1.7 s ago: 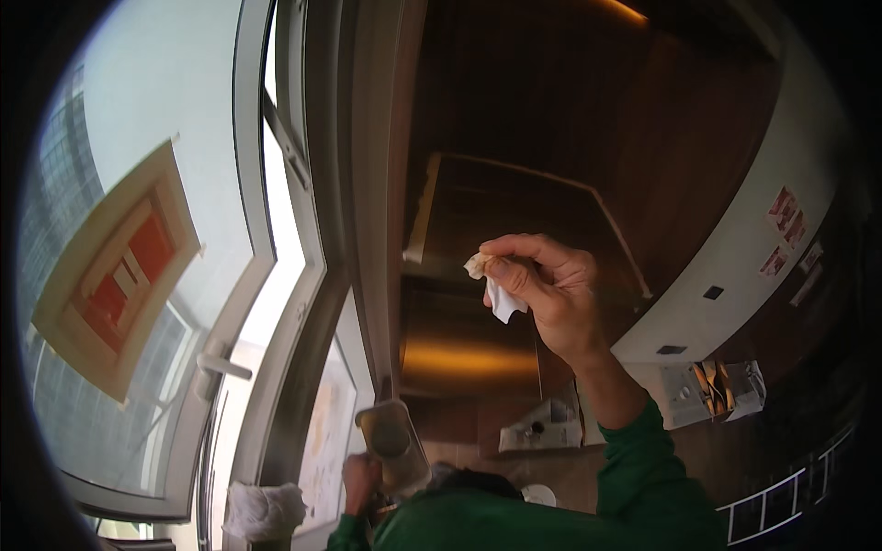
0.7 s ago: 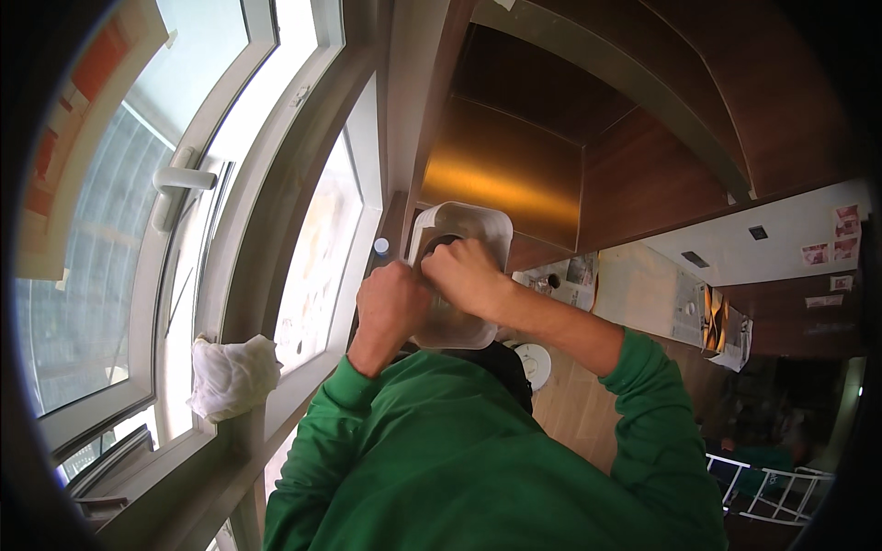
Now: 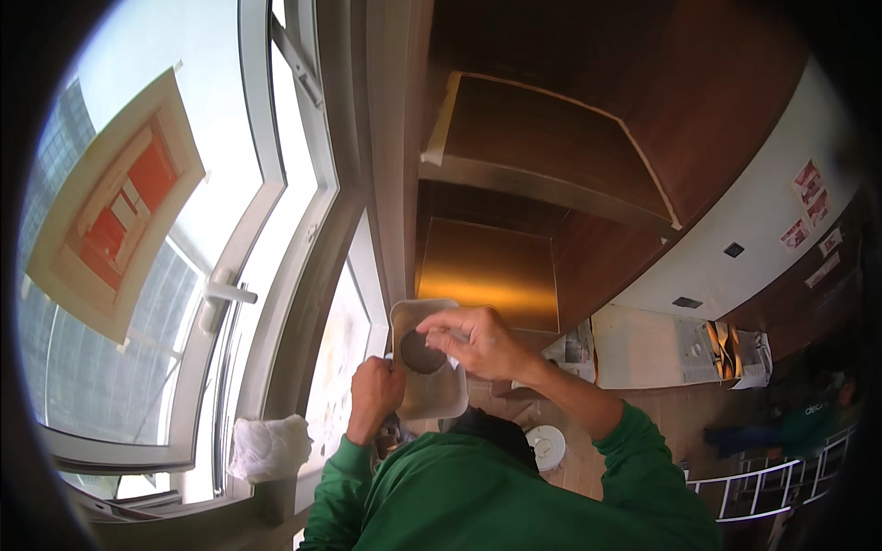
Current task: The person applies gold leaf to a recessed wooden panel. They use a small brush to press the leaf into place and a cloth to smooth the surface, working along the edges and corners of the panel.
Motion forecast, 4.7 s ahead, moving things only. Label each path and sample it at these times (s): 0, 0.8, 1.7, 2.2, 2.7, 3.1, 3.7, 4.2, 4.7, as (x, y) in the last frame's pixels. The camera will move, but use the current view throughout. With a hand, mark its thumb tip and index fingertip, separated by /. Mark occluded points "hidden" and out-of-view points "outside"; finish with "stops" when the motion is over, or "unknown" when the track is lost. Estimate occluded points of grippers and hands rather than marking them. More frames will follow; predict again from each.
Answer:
small white cloth: (444, 347) (507, 168) hidden hidden hidden hidden outside (620, 179) (548, 349)
translucent plastic tub with a round cup inside: (427, 361) (394, 349) (377, 325) (378, 324) (379, 323) (380, 324) (375, 324) (385, 356) (419, 380)
left hand: (394, 370)/(391, 376) (370, 365)/(367, 368) (377, 367)/(375, 369) (379, 365)/(376, 366) (382, 365)/(379, 365) (382, 366)/(379, 365) (384, 362)/(381, 358) (381, 375)/(377, 371) (396, 389)/(392, 391)
right hand: (432, 341)/(422, 332) (486, 131)/(465, 115) unknown

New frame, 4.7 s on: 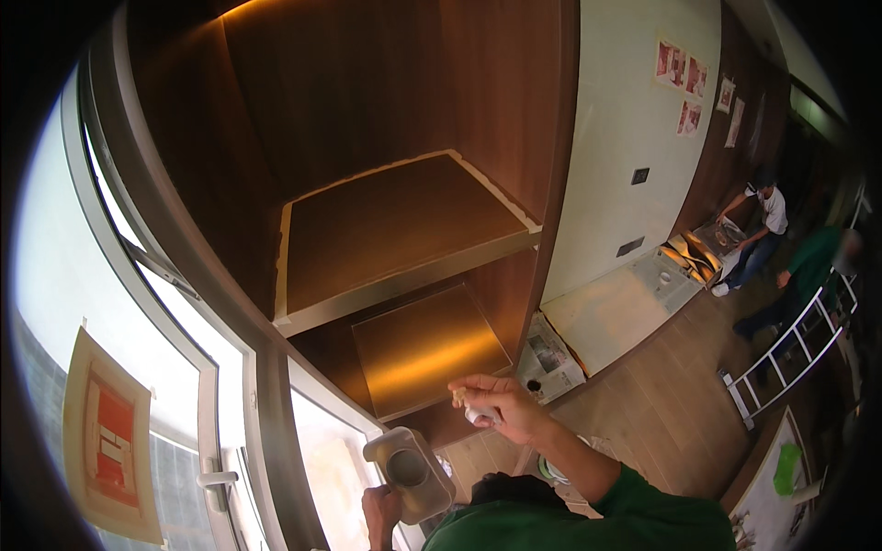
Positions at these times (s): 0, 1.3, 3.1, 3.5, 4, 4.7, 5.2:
small white cloth: (475, 409) (487, 460) hidden hidden hidden hidden hidden
translucent plastic tub with a round cup inside: (409, 474) (446, 473) (470, 530) (455, 544) (444, 534) stops
left hand: (395, 491)/(394, 494) (434, 498)/(434, 501) (467, 549)/(465, 547) outside (435, 548)/(431, 544) outside outside
right hand: (465, 396)/(449, 389) (486, 461)/(475, 458) (539, 530)/(537, 522) (561, 536)/(558, 529) (562, 529)/(556, 523) (566, 535)/(559, 530) (549, 455)/(547, 453)

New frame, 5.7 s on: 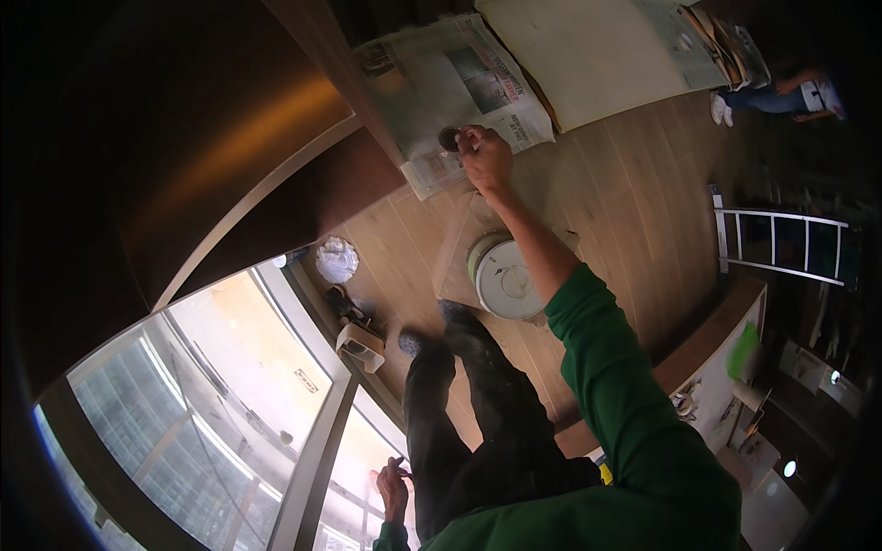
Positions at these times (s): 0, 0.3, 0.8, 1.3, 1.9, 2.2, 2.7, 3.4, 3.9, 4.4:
thin wooden paintbrush: (466, 134) (472, 134) (490, 157) (486, 158) (484, 164) (496, 166) (637, 217) hidden hidden hidden
left hand: (395, 462)/(399, 460) (390, 470)/(386, 459) (379, 452)/(370, 450) (369, 449)/(370, 445) (368, 449)/(372, 442) (364, 444)/(368, 437) (301, 406)/(303, 388) (136, 451)/(131, 425) unknown
right hand: (459, 135)/(461, 132) (479, 127)/(479, 127) (511, 160)/(506, 160) (499, 166)/(493, 159) (500, 176)/(493, 167) (512, 178)/(508, 172) (673, 227)/(659, 221) unknown

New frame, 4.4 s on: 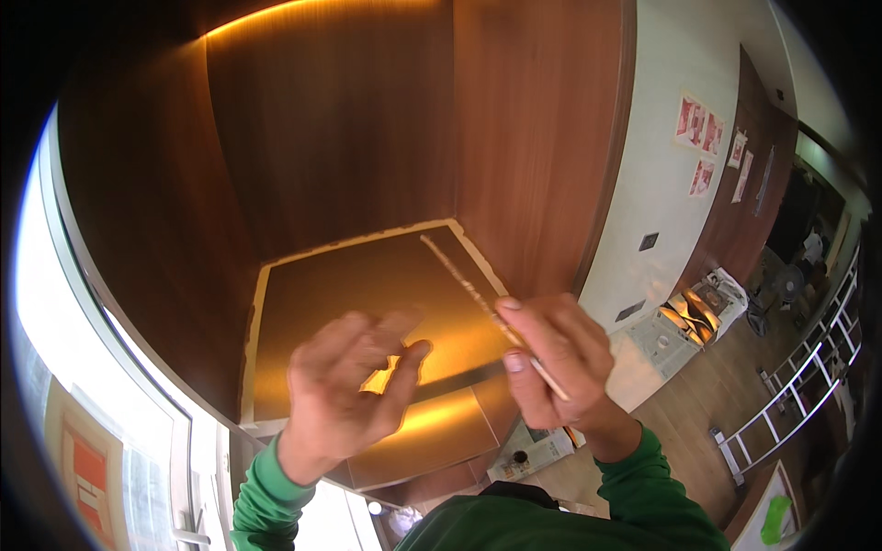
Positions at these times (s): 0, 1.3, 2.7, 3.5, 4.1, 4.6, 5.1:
thin wooden paintbrush: (493, 317) (406, 159) (414, 204) stops
left hand: (408, 354)/(410, 316) (405, 155)/(408, 157) (419, 203)/(419, 201) stops
right hand: (516, 343)/(503, 299) (449, 321)/(454, 296) (450, 327)/(455, 303) stops

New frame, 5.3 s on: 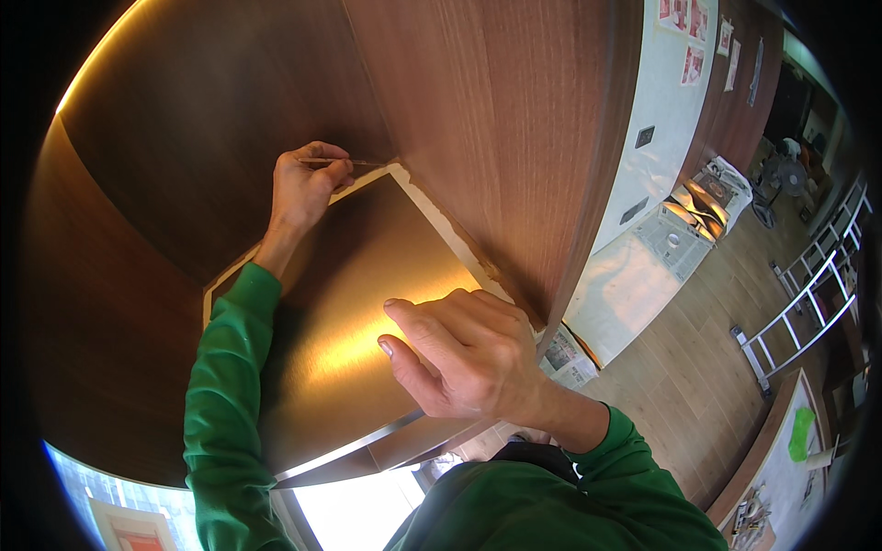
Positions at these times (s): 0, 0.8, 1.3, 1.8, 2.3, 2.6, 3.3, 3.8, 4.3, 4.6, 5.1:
thin wooden paintbrush: (340, 161) (277, 117) (353, 443) (336, 261) (280, 180) (259, 193) (265, 210) (264, 208) (248, 219) (242, 223) (226, 234)
left hand: (344, 162)/(347, 157) (297, 118)/(304, 118) (365, 435)/(336, 435) (294, 460)/(266, 447) (259, 433)/(266, 422) (274, 424)/(269, 409) (293, 442)/(275, 419) (292, 442)/(275, 420) (291, 442)/(273, 421) (290, 438)/(273, 419) (286, 433)/(274, 419)
right hand: (403, 337)/(398, 307) (404, 326)/(400, 300) (402, 397)/(345, 397) (317, 272)/(301, 263) (263, 183)/(270, 185) (249, 199)/(259, 198) (257, 207)/(267, 208) (254, 205)/(265, 205) (240, 217)/(248, 216) (233, 222)/(241, 222) (217, 234)/(227, 235)

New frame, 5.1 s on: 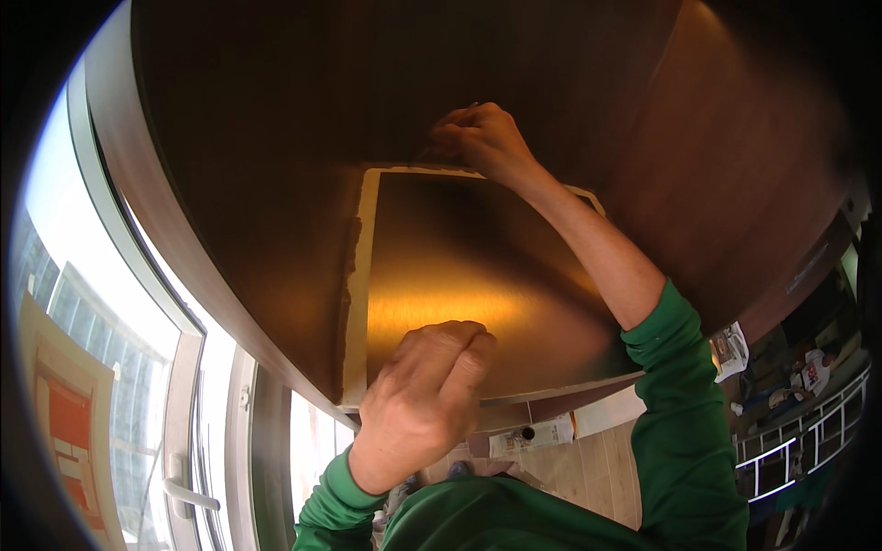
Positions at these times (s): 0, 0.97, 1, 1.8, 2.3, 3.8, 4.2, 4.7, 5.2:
thin wooden paintbrush: (441, 135) (430, 139) (431, 137) (464, 135) (455, 135) (514, 140) (560, 130) (798, 409) (662, 472)
left hand: (456, 358)/(487, 337) (463, 363)/(487, 343) (461, 362)/(487, 341) (459, 361)/(485, 336) (457, 357)/(484, 335) (456, 365)/(481, 338) (450, 356)/(483, 331) (425, 383)/(437, 356) (488, 459)/(504, 456)
right hand: (440, 128)/(435, 136) (430, 130)/(426, 138) (430, 129)/(427, 136) (463, 126)/(460, 136) (455, 129)/(450, 136) (515, 131)/(508, 142) (559, 125)/(554, 135) (808, 410)/(796, 384) (696, 474)/(679, 471)

